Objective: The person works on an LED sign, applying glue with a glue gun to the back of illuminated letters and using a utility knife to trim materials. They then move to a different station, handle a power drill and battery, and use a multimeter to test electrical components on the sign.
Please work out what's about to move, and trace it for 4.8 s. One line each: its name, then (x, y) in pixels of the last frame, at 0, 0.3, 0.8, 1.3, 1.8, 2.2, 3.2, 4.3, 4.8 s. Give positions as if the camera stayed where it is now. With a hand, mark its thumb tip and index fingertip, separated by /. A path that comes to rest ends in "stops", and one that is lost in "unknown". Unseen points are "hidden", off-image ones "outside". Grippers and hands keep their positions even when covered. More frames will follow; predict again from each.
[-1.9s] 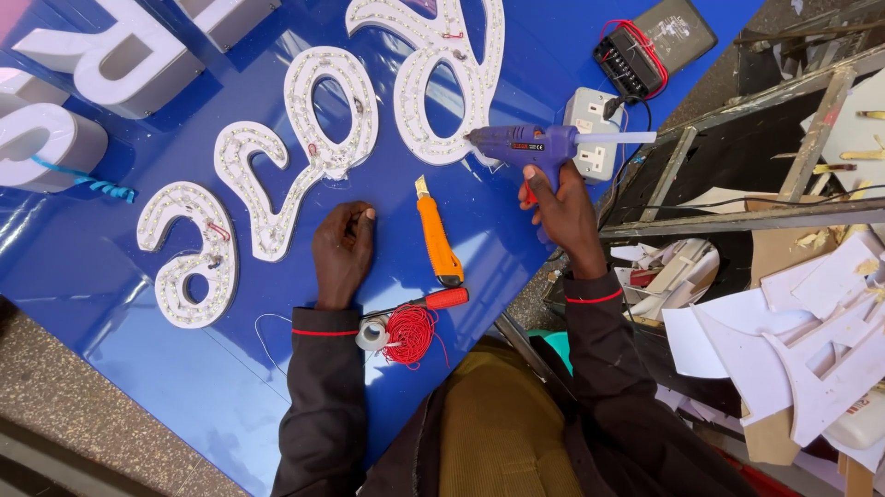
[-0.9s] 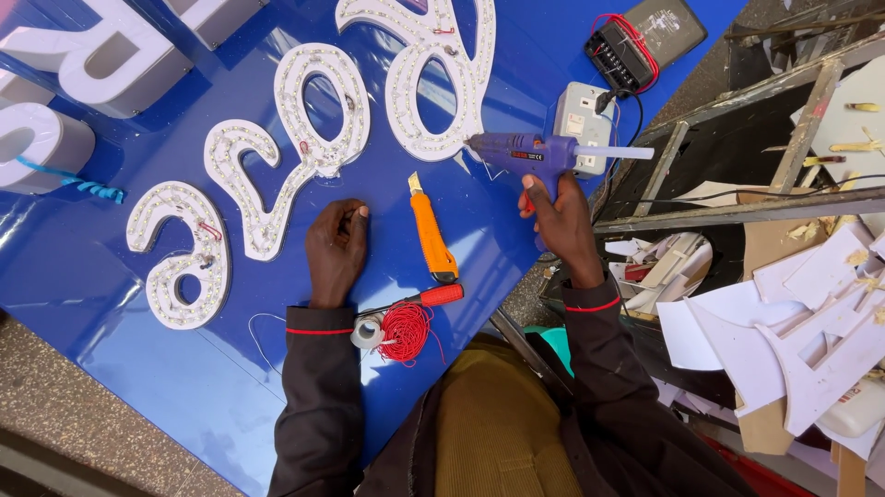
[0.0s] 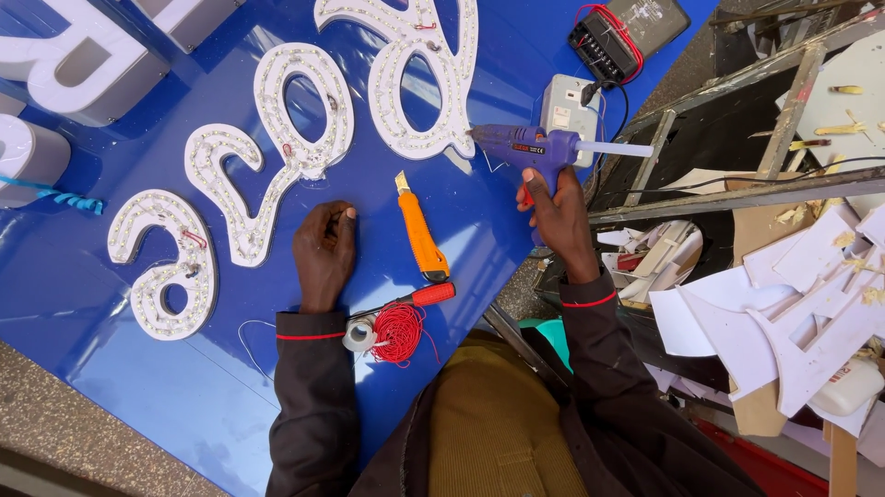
purple hot glue gun: (538, 149) (542, 138) (523, 99) (520, 98) (519, 86) (524, 84) (535, 61) (530, 21) (528, 23)
left hand: (348, 206)/(352, 207) (348, 206)/(353, 207) (349, 211)/(353, 210) (349, 212)/(353, 213) (349, 214)/(351, 214) (347, 213)/(352, 214) (348, 214)/(350, 215) (378, 196)/(377, 201) (378, 195)/(378, 201)
right hand: (533, 169)/(527, 169) (539, 159)/(532, 148) (521, 119)/(516, 113) (518, 121)/(514, 113) (516, 110)/(517, 99) (518, 108)/(517, 103) (529, 80)/(527, 75) (526, 44)/(525, 38) (524, 46)/(524, 40)

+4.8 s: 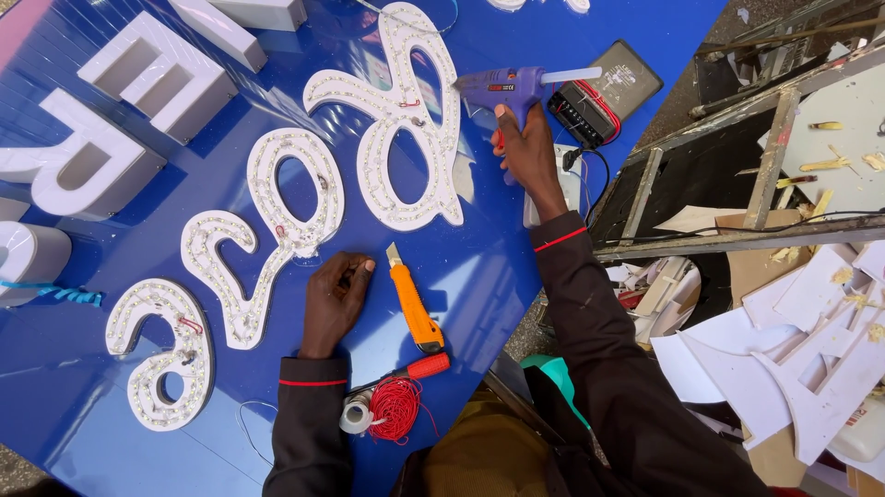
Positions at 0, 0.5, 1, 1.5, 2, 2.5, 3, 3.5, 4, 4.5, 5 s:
purple hot glue gun: (507, 88) (498, 55) (496, 54) (495, 54) (463, 48) (459, 50) (461, 51) (443, 55) (452, 49) (438, 104) (432, 125)
left hand: (371, 259)/(372, 263) (370, 256)/(372, 262) (363, 257)/(366, 260) (379, 214)/(372, 215) (359, 123)/(363, 106) (356, 127)/(366, 125) (311, 95)/(321, 90) (292, 116)/(306, 110) (302, 108)/(322, 105) (351, 84)/(364, 82) (342, 94)/(368, 91)
right hand: (505, 110)/(505, 102) (495, 75)/(491, 77) (484, 81)/(482, 85) (482, 76)/(480, 77) (453, 73)/(452, 79) (455, 76)/(457, 83) (460, 73)/(463, 77) (447, 78)/(448, 84) (451, 81)/(452, 79) (413, 152)/(426, 117) (430, 170)/(435, 148)

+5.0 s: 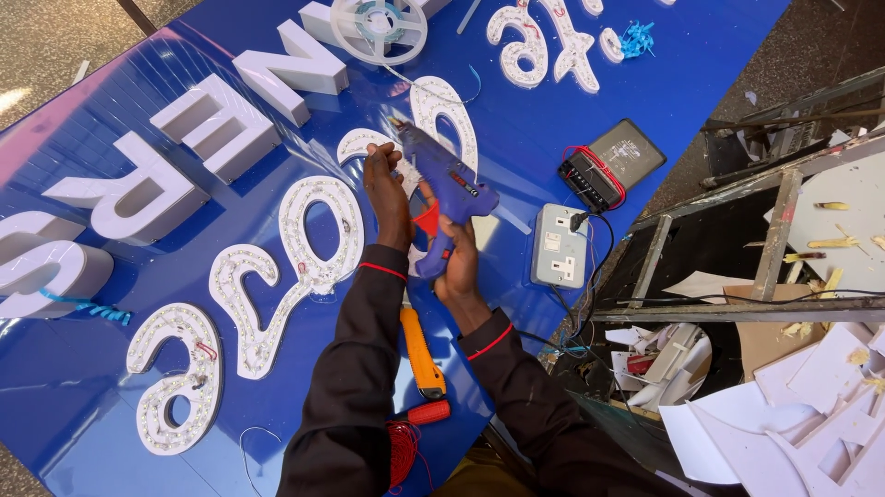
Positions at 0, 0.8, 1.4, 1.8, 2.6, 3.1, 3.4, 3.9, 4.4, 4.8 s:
purple hot glue gun: (448, 182) (495, 218) (470, 282) (474, 319) stops
left hand: (371, 148)/(394, 147) (354, 171)/(343, 161) (371, 179)/(371, 171) (368, 169)/(389, 166) (389, 179)/(387, 176) (368, 176)/(384, 174) (377, 180)/(390, 178) (365, 180)/(391, 176) (361, 181)/(392, 177) (346, 178)/(381, 172)
right hand: (445, 220)/(451, 201) (493, 236)/(513, 201) (501, 300)/(487, 258) (415, 261)/(405, 232) (398, 251)/(399, 259) (394, 246)/(386, 237) (396, 242)/(391, 240) (412, 227)/(408, 242) (411, 224)/(406, 225) (392, 241)/(390, 244)

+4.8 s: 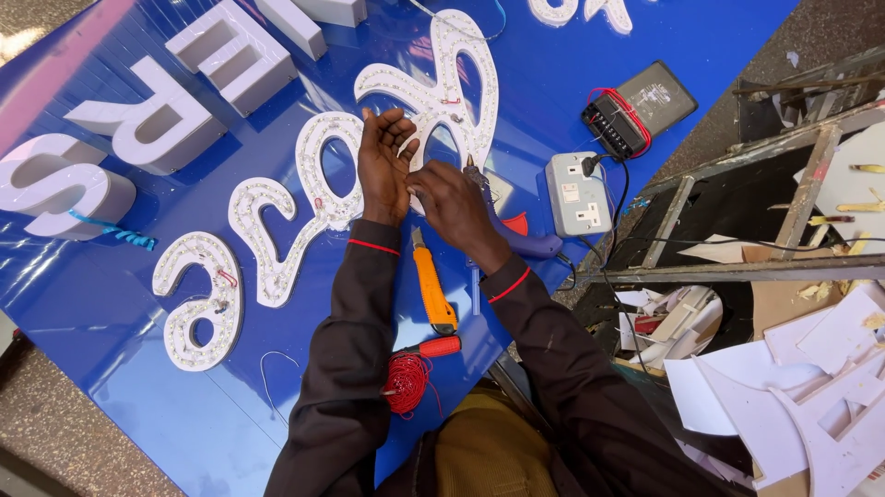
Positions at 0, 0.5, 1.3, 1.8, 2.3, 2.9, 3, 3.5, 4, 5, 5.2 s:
purple hot glue gun: (492, 218) (492, 218) (492, 218) (492, 218) (487, 239) (549, 127) (537, 118) (507, 96) (507, 110) (473, 108) (473, 109)
left hand: (364, 116)/(400, 113) (366, 109)/(395, 111) (379, 159)/(419, 149) (448, 205)/(454, 190) (354, 168)/(364, 189) (385, 175)/(396, 174) (378, 180)/(389, 177) (393, 197)/(403, 192) (411, 217)/(421, 207) stops
right hand: (411, 182)/(408, 185) (478, 144)/(467, 155) (416, 219)/(413, 203) (457, 208)/(452, 218) (494, 248)/(488, 197) (551, 141)/(530, 129) (540, 128)/(518, 125) (523, 117)/(508, 129) (523, 127)/(508, 138) (501, 119)/(489, 132) (502, 122)/(492, 133)

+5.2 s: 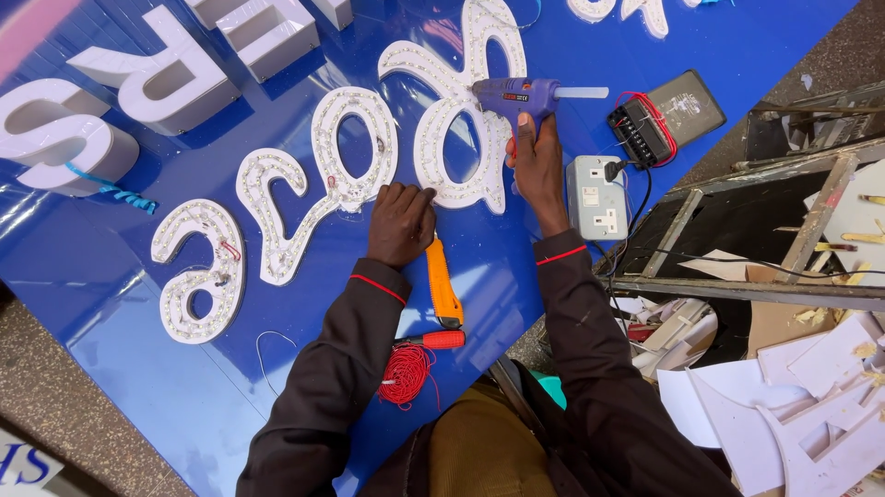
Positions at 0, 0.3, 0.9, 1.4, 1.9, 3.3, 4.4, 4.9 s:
purple hot glue gun: (523, 97) (526, 101) (486, 72) (475, 67) (469, 63) (440, 61) (579, 50) (593, 50)
left hand: (425, 203)/(435, 194) (424, 199)/(433, 191) (429, 184)/(439, 175) (434, 187)/(442, 178) (434, 186)/(443, 176) (432, 184)/(441, 175) (456, 75)/(464, 64) outside
right hand: (529, 114)/(516, 124) (532, 120)/(520, 127) (491, 90)/(482, 99) (478, 85)/(476, 85) (475, 80)/(473, 77) (447, 78)/(443, 83) (588, 67)/(566, 61) (593, 76)/(567, 69)

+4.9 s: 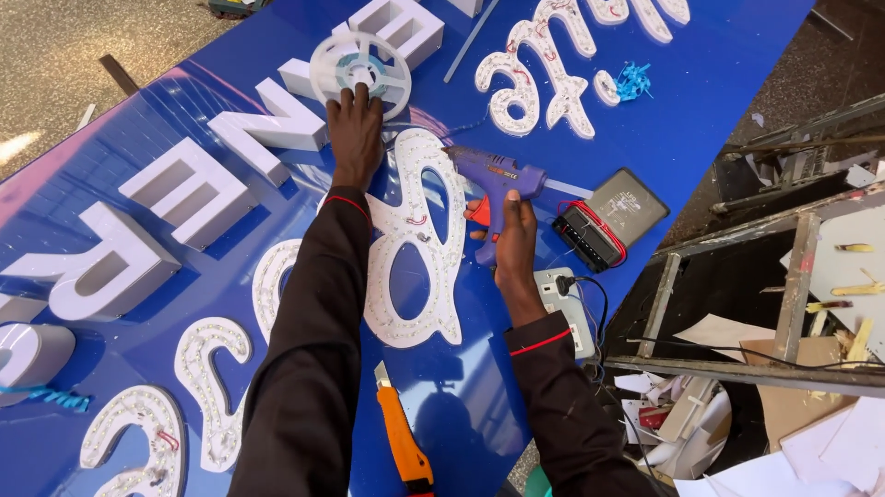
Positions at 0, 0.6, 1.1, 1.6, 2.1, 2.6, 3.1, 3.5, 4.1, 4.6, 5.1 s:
purple hot glue gun: (502, 177) (560, 181) (475, 156) (466, 153) (451, 150) (452, 147) (471, 143) (467, 139) (446, 137) (444, 147) (495, 171)
translucent plastic LED strip reel: (359, 76) (439, 322) (488, 401) stops
left hand: (363, 113)/(372, 111) (409, 277)/(423, 279) (410, 267)/(408, 255) (347, 263)/(359, 236) (364, 252)/(368, 242) (370, 246)/(371, 242) (373, 244)/(372, 243) (372, 244)/(372, 243) (376, 245)/(376, 242) (372, 239)/(371, 237) (366, 235)/(368, 233)
right hand: (514, 192)/(492, 184) (570, 199)/(544, 186) (479, 167)/(472, 166) (467, 165)/(461, 168) (454, 163)/(450, 164) (455, 160)/(452, 161) (470, 155)/(469, 156) (467, 150)/(467, 153) (450, 148)/(452, 149) (444, 158)/(448, 165) (503, 181)/(498, 177)

